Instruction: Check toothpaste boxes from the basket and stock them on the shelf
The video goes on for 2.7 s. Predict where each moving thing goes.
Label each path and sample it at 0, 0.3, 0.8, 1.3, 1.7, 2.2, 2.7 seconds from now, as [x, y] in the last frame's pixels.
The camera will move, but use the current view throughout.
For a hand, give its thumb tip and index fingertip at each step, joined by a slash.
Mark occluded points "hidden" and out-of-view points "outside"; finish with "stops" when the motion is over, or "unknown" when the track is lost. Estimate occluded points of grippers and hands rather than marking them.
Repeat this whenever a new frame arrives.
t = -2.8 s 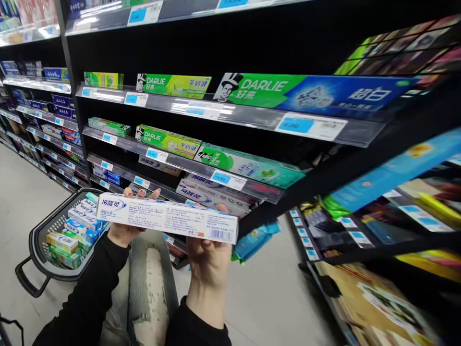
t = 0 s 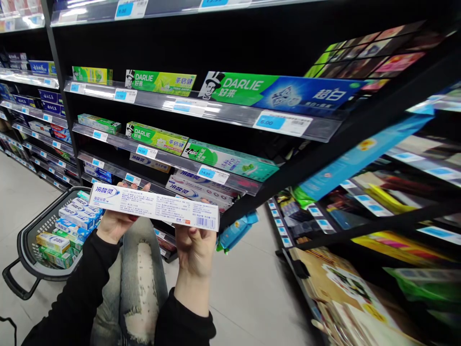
left hand: [135, 220]/[132, 183] [135, 199]/[129, 176] [120, 184]/[130, 178] [118, 180]/[128, 177] [116, 189]/[128, 173] [115, 182]/[122, 185] [117, 182]/[121, 187]
right hand: [187, 221]/[201, 200] [199, 212]/[198, 204] [205, 214]/[199, 205] [204, 213]/[198, 202] [208, 213]/[200, 203] [200, 213]/[187, 211] [192, 208]/[181, 212]

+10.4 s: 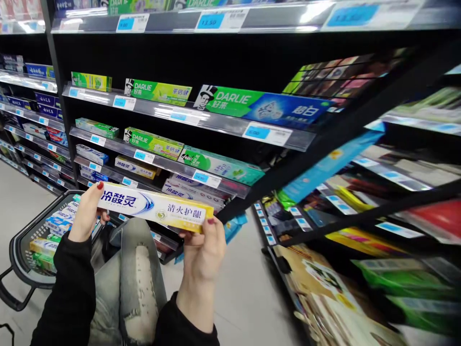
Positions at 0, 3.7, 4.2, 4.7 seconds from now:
yellow and white toothpaste box: [153, 207] [161, 232] [168, 246] [138, 232]
left hand: [105, 182]/[109, 190] [190, 249]/[151, 219] [204, 269]/[157, 229] [169, 252]/[118, 216]

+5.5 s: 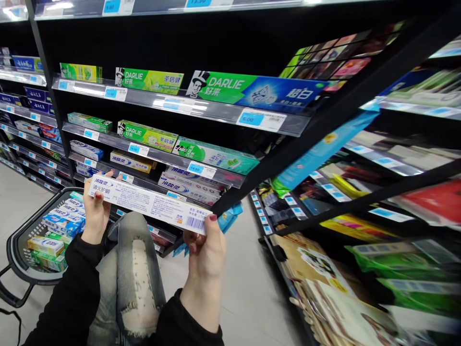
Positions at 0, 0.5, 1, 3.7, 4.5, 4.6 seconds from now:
yellow and white toothpaste box: [148, 202] [143, 201] [139, 217] hidden hidden hidden
left hand: [97, 193]/[101, 178] [89, 180]/[106, 179] [110, 188]/[127, 191] unknown
right hand: [207, 211]/[193, 219] [196, 221]/[186, 210] [137, 245]/[161, 209] [111, 230]/[111, 227] stops

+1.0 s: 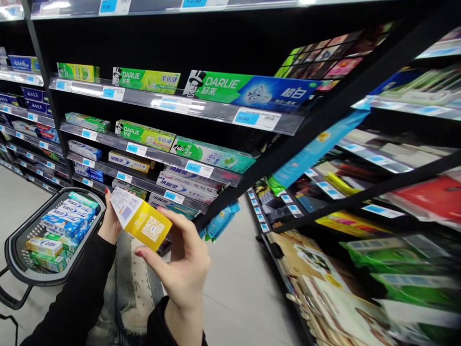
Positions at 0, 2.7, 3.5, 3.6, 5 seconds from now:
yellow and white toothpaste box: [137, 216] hidden hidden hidden [44, 239]
yellow and white toothpaste box: [130, 161] [130, 161] [134, 163] [133, 161] [168, 204]
right hand: [135, 244]/[158, 209] [110, 230]/[110, 227] [111, 228]/[110, 224] [111, 228]/[110, 224] [216, 218]/[227, 195]

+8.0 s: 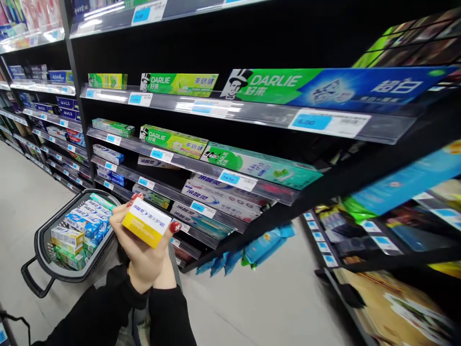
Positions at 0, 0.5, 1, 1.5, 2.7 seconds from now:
yellow and white toothpaste box: hidden hidden [144, 205] [155, 203] [105, 221]

